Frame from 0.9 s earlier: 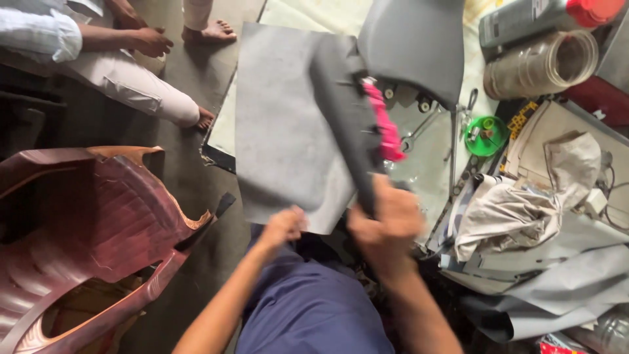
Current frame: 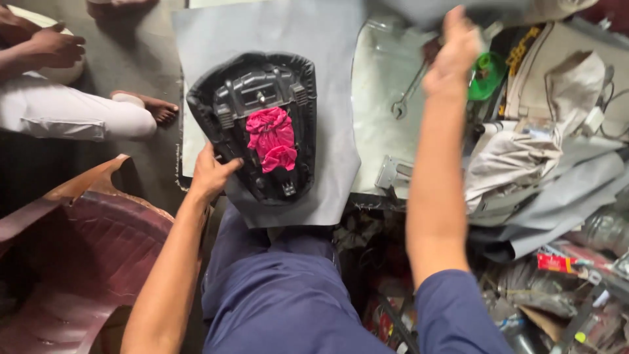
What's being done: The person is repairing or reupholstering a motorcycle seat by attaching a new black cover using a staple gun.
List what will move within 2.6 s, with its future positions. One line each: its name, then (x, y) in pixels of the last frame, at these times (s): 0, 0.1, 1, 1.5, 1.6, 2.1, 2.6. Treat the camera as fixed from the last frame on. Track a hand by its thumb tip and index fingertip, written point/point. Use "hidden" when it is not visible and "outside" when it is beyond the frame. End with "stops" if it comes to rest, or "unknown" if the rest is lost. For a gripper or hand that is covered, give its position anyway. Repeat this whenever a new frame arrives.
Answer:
black motorcycle seat base with pink cloth: (259, 126) (268, 122) (259, 103) (268, 119) (268, 126) (315, 152) (320, 153)
grey vinyl cover sheet: (322, 103) (322, 103) (327, 137) (316, 129) (325, 116) (251, 95) (266, 125)
grey padded motorcycle seat: (442, 12) (463, 35) hidden hidden hidden hidden hidden
left hand: (241, 160)/(232, 141) (244, 152)/(237, 135) (240, 134)/(231, 114) (232, 124)/(230, 90) (238, 110)/(256, 78) (342, 149)/(356, 150) (253, 140)/(249, 155)
right hand: (458, 12)/(453, 24) (487, 15)/(480, 18) (364, 197)/(367, 193) (364, 194)/(366, 191) (365, 195)/(366, 192) (366, 193)/(369, 190) (371, 188)/(374, 186)

